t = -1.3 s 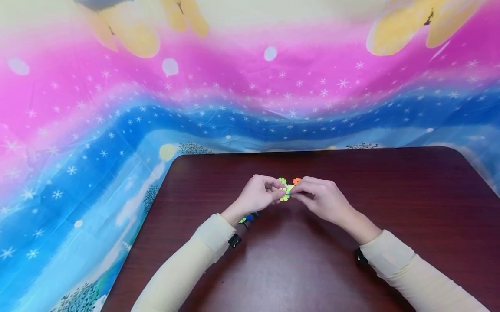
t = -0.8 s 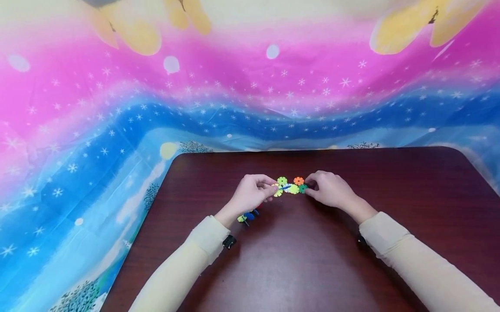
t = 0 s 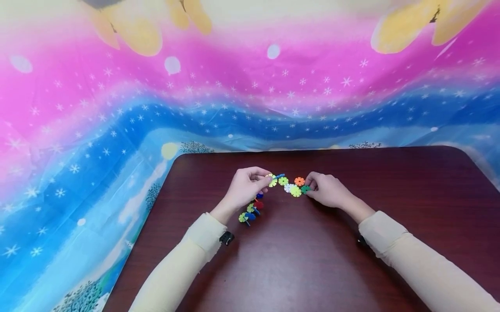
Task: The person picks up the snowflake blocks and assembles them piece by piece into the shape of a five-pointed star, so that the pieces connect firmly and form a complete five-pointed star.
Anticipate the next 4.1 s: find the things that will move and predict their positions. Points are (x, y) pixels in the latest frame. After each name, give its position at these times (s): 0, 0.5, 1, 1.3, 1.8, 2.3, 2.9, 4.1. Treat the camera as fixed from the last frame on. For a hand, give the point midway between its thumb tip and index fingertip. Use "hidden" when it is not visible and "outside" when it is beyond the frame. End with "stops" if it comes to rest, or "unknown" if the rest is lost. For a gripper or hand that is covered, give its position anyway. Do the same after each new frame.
snowflake block assembly with yellow and blue base: (273, 180) (277, 180) (292, 187) (292, 188) (289, 193) (285, 213) (295, 231) (291, 211)
dark green snowflake block: (305, 189) (310, 183) (299, 190) (298, 190) (295, 196) (293, 217) (304, 236) (300, 216)
yellow snowflake block: (295, 192) (295, 192) (295, 192) (295, 192) (295, 192) (295, 192) (297, 191) (307, 194)
left hand: (275, 177) (280, 178) (292, 184) (293, 186) (292, 193) (288, 212) (299, 229) (295, 209)
right hand: (309, 190) (314, 184) (305, 194) (304, 196) (300, 200) (306, 196) (298, 193) (310, 191)

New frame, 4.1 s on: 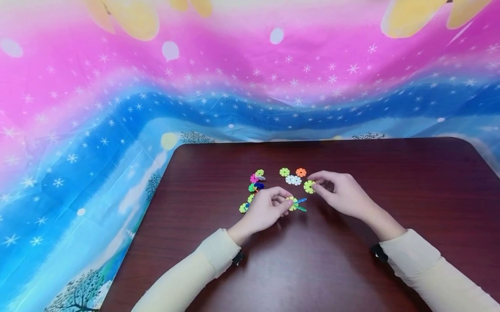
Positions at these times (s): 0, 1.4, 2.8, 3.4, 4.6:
snowflake block assembly with yellow and blue base: (292, 204) (287, 200) (254, 227) (272, 211) (287, 207)
dark green snowflake block: (302, 209) (296, 204) (261, 233) (280, 219) (296, 211)
yellow snowflake block: (309, 186) (301, 191) (269, 223) (289, 208) (305, 200)
pink, white and yellow snowflake unit: (255, 178) (255, 178) (255, 175) (304, 169) (312, 179)
left hand: (297, 202) (290, 197) (258, 224) (278, 209) (303, 198)
right hand: (312, 184) (305, 191) (259, 173) (305, 165) (318, 175)

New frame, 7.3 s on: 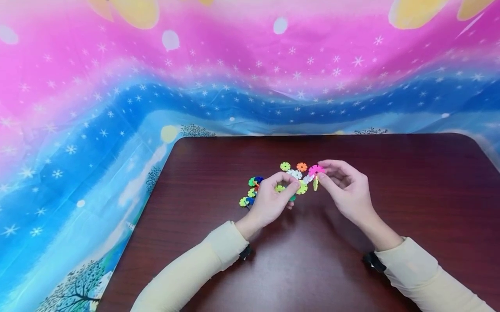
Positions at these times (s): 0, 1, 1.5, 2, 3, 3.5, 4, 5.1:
snowflake block assembly with yellow and blue base: (281, 190) (283, 191) (282, 192) (270, 187) (274, 189) (284, 194) (280, 203) (277, 208)
dark green snowflake block: (293, 198) hidden hidden (270, 189) (277, 190) (287, 194) (286, 201) (284, 204)
yellow snowflake block: (302, 187) (303, 189) (301, 189) (276, 177) (280, 177) (290, 181) (288, 187) (284, 191)
pink, white and yellow snowflake unit: (315, 172) (313, 175) (310, 174) (275, 159) (280, 159) (289, 162) (284, 167) (281, 172)
orange snowflake block: (302, 166) (302, 166) (302, 166) (302, 166) (306, 170) (305, 176) (302, 179) (295, 183)
left hand: (303, 184) (305, 185) (303, 184) (277, 174) (281, 174) (291, 178) (288, 168) (284, 173)
right hand: (321, 171) (311, 176) (308, 175) (311, 163) (310, 169) (310, 175) (307, 178) (300, 183)

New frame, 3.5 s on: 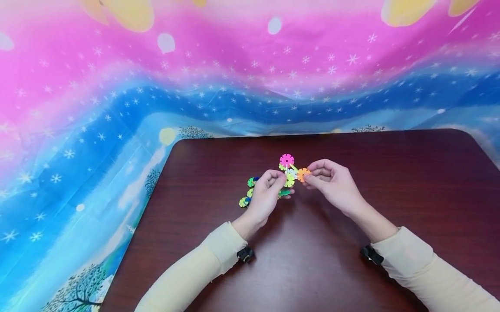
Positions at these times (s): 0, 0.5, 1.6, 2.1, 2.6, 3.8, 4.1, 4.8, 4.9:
snowflake block assembly with yellow and blue base: (282, 193) (279, 203) (275, 207) (230, 200) (215, 201) (249, 207) (274, 212) (283, 214) (282, 214)
dark green snowflake block: (285, 193) (285, 200) (282, 203) (238, 194) (222, 195) (257, 201) (282, 205) (290, 207) (290, 207)
yellow snowflake block: (288, 180) (286, 186) (282, 191) (235, 182) (220, 184) (258, 193) (274, 194) (282, 196) (282, 196)
pink, white and yellow snowflake unit: (287, 161) (282, 166) (279, 171) (231, 165) (216, 170) (250, 173) (263, 177) (268, 181) (268, 181)
orange snowflake block: (303, 175) (299, 177) (293, 182) (244, 173) (227, 174) (266, 180) (281, 181) (289, 182) (288, 182)
green, orange and navy snowflake unit: (253, 181) (253, 181) (253, 181) (253, 181) (250, 182) (288, 171) (303, 167) (303, 171) (302, 171)
left hand: (289, 177) (286, 167) (282, 172) (233, 167) (219, 169) (264, 178) (279, 181) (289, 183) (289, 183)
right hand: (308, 174) (305, 177) (298, 182) (281, 174) (256, 178) (293, 165) (309, 163) stops

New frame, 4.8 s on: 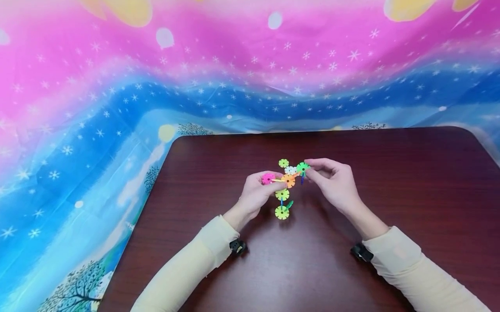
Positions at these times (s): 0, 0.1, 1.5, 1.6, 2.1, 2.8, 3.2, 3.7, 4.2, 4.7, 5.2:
snowflake block assembly with yellow and blue base: (282, 212) (282, 212) (273, 207) (273, 206) (280, 205) (293, 206) (301, 205) (300, 213) (299, 216) (261, 216) (238, 219)
dark green snowflake block: (290, 205) (289, 204) (280, 198) (280, 198) (287, 195) (296, 195) (302, 196) (299, 202) (298, 205) (259, 203) (238, 209)
yellow snowflake block: (282, 194) (282, 194) (271, 187) (271, 186) (277, 185) (285, 188) (289, 194) (286, 199) (284, 201) (247, 202) (226, 208)
pink, white and yellow snowflake unit: (268, 179) (267, 179) (256, 173) (256, 173) (260, 172) (264, 179) (271, 196) (271, 201) (268, 205) (231, 206) (210, 211)
orange snowflake block: (288, 180) (288, 180) (276, 173) (277, 172) (280, 170) (283, 174) (284, 180) (280, 184) (276, 187) (239, 189) (219, 194)
green, orange and navy snowflake unit: (302, 169) (302, 169) (288, 159) (289, 158) (290, 155) (288, 155) (283, 161) (279, 165) (275, 167) (238, 170) (218, 177)
white snowflake block: hidden hidden (299, 167) (299, 167) (299, 175) (301, 173) (298, 174) (295, 178) (290, 180) (253, 181) (231, 187)
left hand: (289, 181) (289, 180) (275, 172) (275, 171) (278, 170) (283, 175) (284, 174) (280, 170) (275, 172) (239, 175) (218, 181)
right hand: (309, 166) (307, 165) (302, 167) (303, 168) (303, 177) (304, 173) (301, 176) (298, 180) (295, 180) (282, 179) (260, 187)

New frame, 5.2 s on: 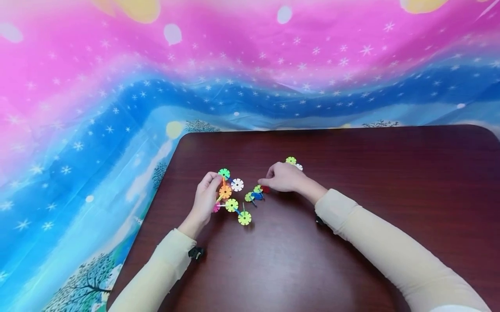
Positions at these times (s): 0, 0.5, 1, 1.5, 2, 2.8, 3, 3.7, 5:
snowflake block assembly with yellow and blue base: (245, 218) (241, 219) (242, 217) (250, 219) (270, 216) (299, 211) (301, 211) (299, 210) (303, 193)
dark green snowflake block: (244, 207) (241, 209) (241, 207) (250, 208) (269, 204) (297, 200) (298, 201) (296, 199) (296, 185)
yellow snowflake block: (232, 205) (228, 205) (229, 204) (237, 204) (256, 200) (283, 200) (285, 200) (281, 200) (284, 191)
pink, white and yellow snowflake unit: (216, 208) (213, 208) (213, 206) (221, 206) (240, 202) (265, 205) (267, 206) (263, 206) (269, 203)
orange snowflake block: (225, 192) (223, 192) (223, 190) (231, 189) (252, 188) (276, 191) (277, 192) (273, 191) (270, 184)
green, orange and navy snowflake unit: (224, 175) (223, 175) (223, 173) (231, 172) (251, 167) (270, 167) (271, 169) (265, 169) (256, 169)
white snowflake block: (237, 185) (235, 186) (235, 184) (245, 184) (264, 179) (288, 178) (288, 178) (283, 177) (276, 171)
yellow, blue and red snowflake unit: (260, 189) (264, 196) (263, 197) (272, 192) (291, 177) (308, 174) (309, 175) (301, 169) (289, 158)
left hand: (224, 179) (222, 179) (223, 178) (232, 174) (260, 173) (284, 177) (286, 177) (282, 177) (272, 170)
right hand: (267, 185) (268, 191) (266, 195) (272, 195) (293, 173) (311, 170) (312, 170) (310, 163) (308, 166)

